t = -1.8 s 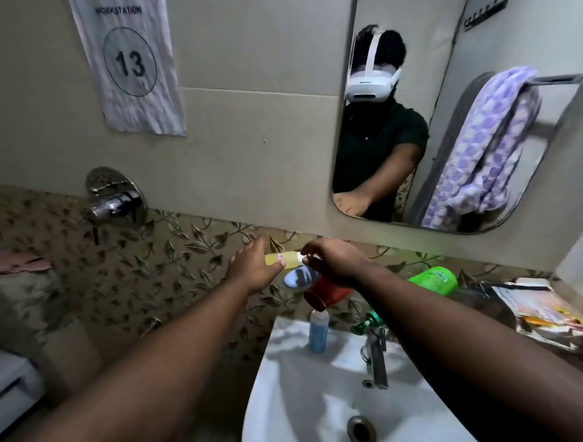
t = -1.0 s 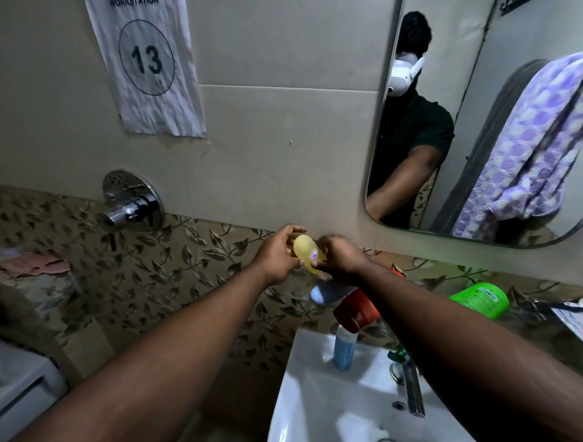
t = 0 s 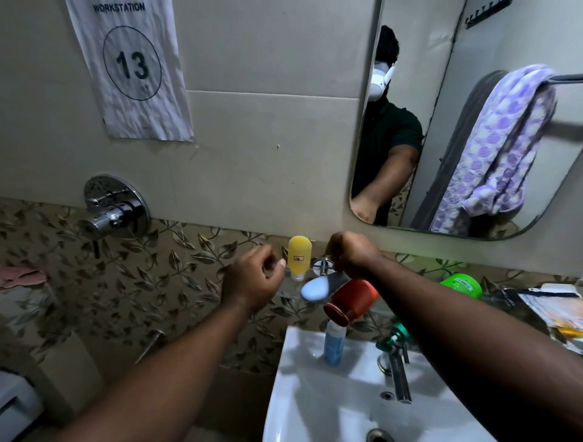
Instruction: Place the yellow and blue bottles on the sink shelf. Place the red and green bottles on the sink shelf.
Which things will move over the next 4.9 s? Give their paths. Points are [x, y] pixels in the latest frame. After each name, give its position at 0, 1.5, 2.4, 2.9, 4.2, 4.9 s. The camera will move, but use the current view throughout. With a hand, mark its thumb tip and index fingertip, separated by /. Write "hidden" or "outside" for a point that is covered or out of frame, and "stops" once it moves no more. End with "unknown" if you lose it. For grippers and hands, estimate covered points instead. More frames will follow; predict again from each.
small blue-grey squeeze bottle: [320, 288] [331, 263] [326, 272] [329, 272] [346, 266] [346, 266]
red shampoo bottle: [352, 300] [352, 300] [352, 300] [352, 300] [363, 295] [375, 282]
left hand: [282, 263]/[274, 265] [326, 243]/[336, 235] [341, 247]/[334, 242] [342, 247]/[336, 241] [357, 336]/[355, 296] [351, 297]/[361, 280]
right hand: [341, 267]/[329, 257] [330, 280]/[331, 257] [327, 274]/[335, 262] [332, 278]/[329, 263] [391, 279]/[376, 263] [388, 283]/[371, 257]

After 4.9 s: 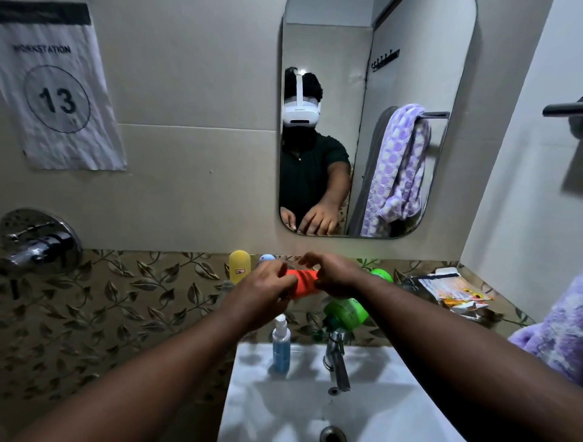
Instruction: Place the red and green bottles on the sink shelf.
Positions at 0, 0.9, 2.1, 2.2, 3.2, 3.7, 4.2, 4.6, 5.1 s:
red shampoo bottle: [302, 282] [308, 263] [312, 263] stops
green pump bottle: [353, 305] [353, 305] [353, 305] [353, 305] [360, 290] [373, 261] [364, 259] stops
left hand: [284, 298]/[291, 283] [301, 230]/[314, 222] [325, 245]/[318, 228] [345, 279]/[335, 266] [346, 314]/[344, 278] [375, 228]/[389, 211] [368, 207]/[379, 181] [365, 217]/[366, 204] [354, 213]/[359, 209]
right hand: [315, 283]/[301, 262] [305, 275]/[310, 254] [349, 268]/[343, 259] [362, 271]/[351, 259] [379, 309]/[359, 273] [360, 275]/[373, 249] [362, 272]/[369, 250] [356, 268]/[364, 247] [354, 269]/[362, 246]

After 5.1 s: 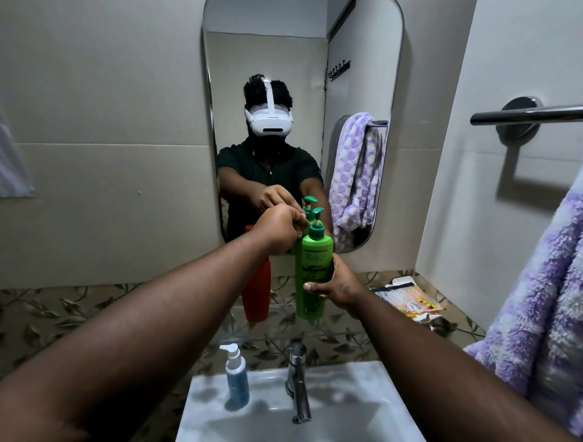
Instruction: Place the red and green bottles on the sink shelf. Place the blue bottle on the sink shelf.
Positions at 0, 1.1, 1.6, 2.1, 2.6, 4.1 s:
light blue bottle with white pump: [237, 378] [237, 378] [237, 378] [237, 378] [237, 378] [293, 349]
left hand: [299, 229]/[306, 224] [337, 267]/[342, 258] [369, 328]/[373, 317] [301, 370]/[302, 367] [230, 388]/[220, 370] [302, 355]/[297, 297]
right hand: [304, 288]/[314, 262] [392, 290]/[384, 273] [405, 305]/[392, 293] [303, 359]/[300, 350] [239, 383]/[242, 352] [298, 348]/[291, 317]

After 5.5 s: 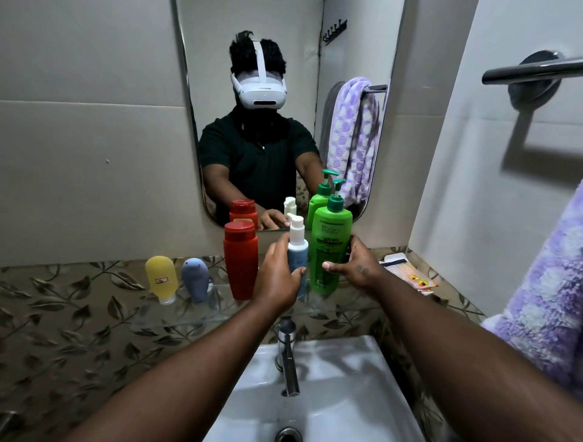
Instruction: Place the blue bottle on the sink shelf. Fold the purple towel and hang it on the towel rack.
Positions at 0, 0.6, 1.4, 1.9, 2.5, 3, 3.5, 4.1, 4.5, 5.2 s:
purple and white dotted towel: [548, 287] [548, 287] [548, 287] [548, 287] [548, 287] outside outside hidden hidden hidden
left hand: [304, 267]/[291, 233] [298, 264]/[285, 228] [301, 276]/[282, 227] [307, 283]/[292, 230] [381, 289]/[398, 242] outside unknown
right hand: [322, 267]/[334, 240] [328, 271]/[333, 241] [348, 277]/[352, 239] [357, 269]/[362, 237] [394, 243]/[399, 229] outside outside unknown

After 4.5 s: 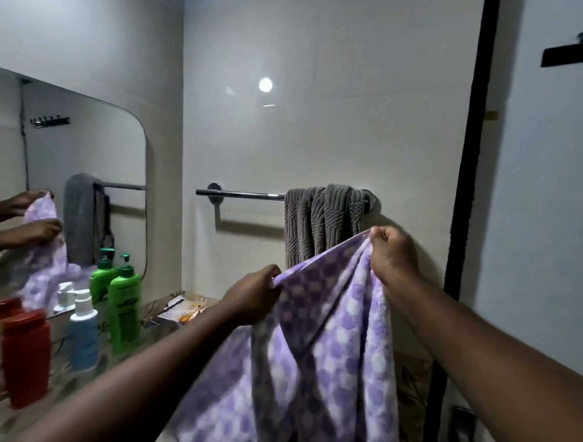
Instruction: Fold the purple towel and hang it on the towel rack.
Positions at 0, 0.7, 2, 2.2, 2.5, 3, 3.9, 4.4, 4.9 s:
purple and white dotted towel: [314, 351] [315, 357] [315, 347] [309, 332] [317, 343] [300, 346] [287, 330] [294, 335] [304, 341]
left hand: [279, 287]/[276, 284] [310, 254]/[304, 249] [346, 261]/[329, 269] [308, 227]/[305, 234] [339, 256]/[324, 248] [340, 266]/[329, 265] [296, 219]/[289, 227] [312, 233]/[305, 246] [315, 257]/[316, 254]
right hand: [375, 226]/[370, 239] [308, 270]/[313, 275] [330, 238]/[334, 246] [325, 253]/[319, 263] [323, 241]/[333, 245] [322, 243]/[328, 251] [319, 282]/[318, 283] [323, 262]/[323, 267] [323, 254]/[327, 259]

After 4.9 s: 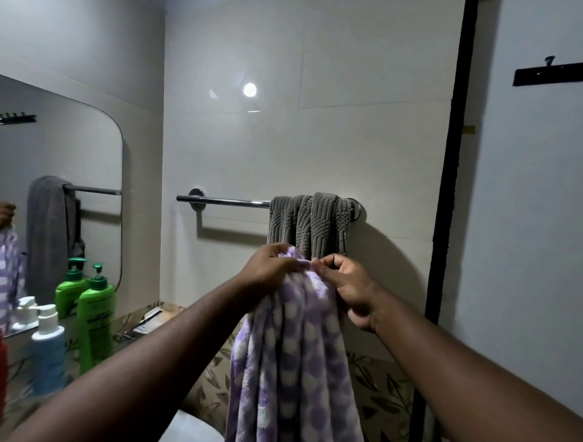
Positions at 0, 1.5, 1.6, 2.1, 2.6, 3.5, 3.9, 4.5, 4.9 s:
purple and white dotted towel: [291, 355] [289, 360] [284, 358] [285, 363] [270, 356] [282, 369] [301, 368] [298, 373] [294, 378]
left hand: [302, 268]/[303, 264] [311, 276]/[302, 281] [303, 271]/[297, 274] [322, 290]/[320, 279] [290, 269]/[286, 267] [305, 257]/[295, 256] [301, 273]/[292, 274] [307, 275]/[308, 268] [305, 281]/[303, 274]
right hand: [310, 264]/[315, 270] [309, 271]/[313, 268] [312, 279]/[313, 273] [305, 277]/[318, 277] [322, 284]/[323, 286] [287, 280]/[299, 279] [307, 286]/[320, 284] [312, 261]/[316, 267] [299, 280]/[304, 276]

